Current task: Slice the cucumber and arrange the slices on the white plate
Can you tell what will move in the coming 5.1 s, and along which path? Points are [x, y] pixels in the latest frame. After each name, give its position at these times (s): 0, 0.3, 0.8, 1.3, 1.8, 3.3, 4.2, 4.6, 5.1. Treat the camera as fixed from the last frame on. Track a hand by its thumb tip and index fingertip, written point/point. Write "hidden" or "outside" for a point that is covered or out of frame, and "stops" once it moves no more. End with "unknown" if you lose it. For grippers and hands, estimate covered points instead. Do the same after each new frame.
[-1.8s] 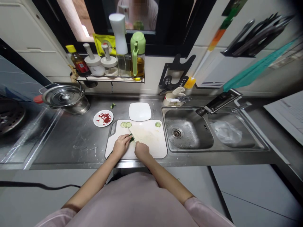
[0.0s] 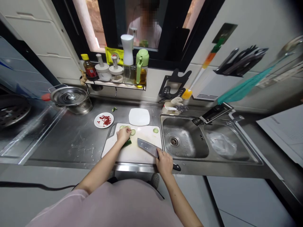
kitchen knife: [154, 152] [154, 150] [153, 149] [147, 145] [142, 144] [133, 145] stops
left hand: [130, 131]/[130, 131] [128, 127]/[129, 127] [128, 126]/[128, 127] [124, 136]/[125, 135] [104, 128]/[105, 127] [127, 142]/[130, 140] stops
right hand: [159, 158]/[158, 149] [158, 156]/[157, 148] [158, 155]/[157, 148] [148, 149]/[147, 151] [143, 148]/[143, 149] [135, 152]/[135, 151] stops

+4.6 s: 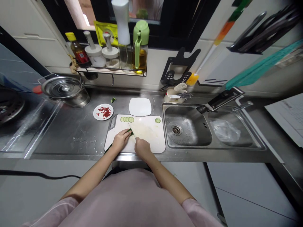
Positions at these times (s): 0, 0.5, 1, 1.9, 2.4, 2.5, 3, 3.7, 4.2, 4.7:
kitchen knife: [134, 136] [136, 138] [135, 136] [135, 136] [136, 136] [137, 136] [149, 133] [153, 142] [157, 140] [157, 139]
cucumber slice: hidden hidden hidden hidden hidden hidden [143, 127] [143, 136] [134, 121] [135, 120]
left hand: [130, 135]/[133, 132] [130, 134]/[132, 132] [130, 135]/[132, 132] [130, 134]/[133, 132] [130, 134]/[132, 132] [130, 134]/[132, 132] [126, 127]/[127, 124] [142, 136]/[143, 134] [132, 120]/[132, 120] [132, 119]/[132, 118]
right hand: [139, 144]/[137, 142] [139, 144]/[137, 143] [139, 144]/[137, 142] [139, 142]/[137, 141] [139, 141]/[138, 140] [141, 141]/[141, 140] [154, 140]/[154, 132] [156, 147]/[156, 137] [162, 147]/[162, 139] [161, 146]/[162, 138]

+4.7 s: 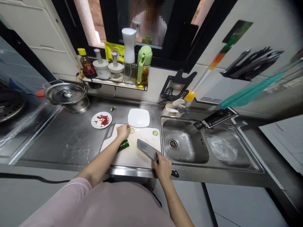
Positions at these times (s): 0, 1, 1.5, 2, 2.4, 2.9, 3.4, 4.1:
kitchen knife: [153, 153] [147, 147] [147, 147] [135, 145] [131, 147] stops
left hand: [129, 129]/[129, 128] [121, 141]/[122, 140] [123, 143]/[125, 141] [124, 144]/[127, 142] stops
right hand: [157, 160]/[157, 152] [150, 151]/[150, 150] [149, 152]/[149, 150] [137, 151]/[138, 152] [133, 152]/[134, 153] [132, 153]/[133, 153] stops

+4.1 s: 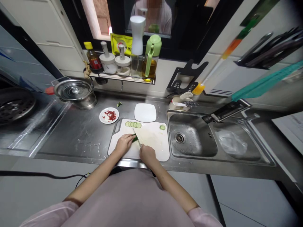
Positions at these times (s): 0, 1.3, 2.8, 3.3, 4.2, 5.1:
kitchen knife: [139, 141] [138, 140] [155, 147] [158, 145] [158, 141] [143, 141]
left hand: [133, 138]/[136, 137] [133, 138]/[136, 137] [139, 130]/[138, 130] [139, 124]/[139, 124] [130, 125]/[131, 124] [134, 139]/[136, 136]
right hand: [142, 148]/[141, 148] [142, 147]/[141, 146] [161, 152]/[160, 143] [164, 151]/[163, 142] [162, 144]/[161, 142] [145, 146]/[145, 147]

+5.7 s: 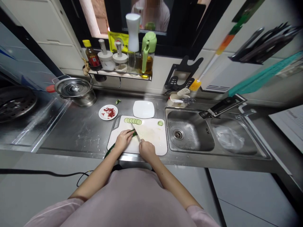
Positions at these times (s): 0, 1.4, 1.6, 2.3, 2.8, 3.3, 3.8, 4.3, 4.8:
kitchen knife: [138, 137] [136, 136] [137, 136] [137, 136] [135, 134] [137, 135] [151, 134] [155, 139] [162, 144]
long dark green cucumber: [120, 141] [121, 140] [120, 140] [121, 140] [121, 140] [120, 141] [117, 148] [124, 142] [124, 142]
cucumber slice: hidden hidden hidden hidden hidden hidden [145, 128] [147, 134] [142, 123]
left hand: [132, 135]/[134, 132] [132, 134]/[134, 132] [132, 135]/[135, 132] [132, 134]/[134, 132] [132, 134]/[134, 132] [132, 134]/[134, 132] [131, 128]/[131, 123] [147, 132]/[148, 131] [140, 122]/[141, 122]
right hand: [141, 143]/[141, 144] [139, 143]/[139, 143] [139, 143]/[139, 142] [140, 143]/[138, 143] [139, 142]/[138, 141] [141, 139]/[140, 139] [156, 138]/[156, 130] [159, 141]/[158, 134] [167, 149]/[167, 141]

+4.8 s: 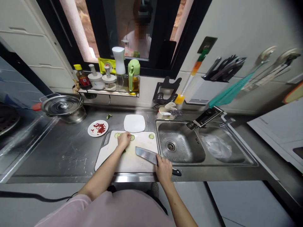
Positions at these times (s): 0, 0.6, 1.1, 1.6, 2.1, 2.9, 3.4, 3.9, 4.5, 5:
kitchen knife: [152, 158] [152, 157] [148, 155] [139, 150] [129, 151] [127, 153] stops
long dark green cucumber: [111, 160] [111, 160] [111, 160] [104, 162] [104, 162] [106, 159] stops
left hand: [130, 136]/[131, 136] [130, 134]/[130, 136] [117, 137]/[118, 136] [120, 150]/[122, 147] stops
right hand: [158, 163]/[157, 155] [158, 163]/[157, 155] [154, 161]/[153, 153] [141, 154]/[141, 157] [131, 156]/[131, 156] [131, 161]/[130, 160] stops

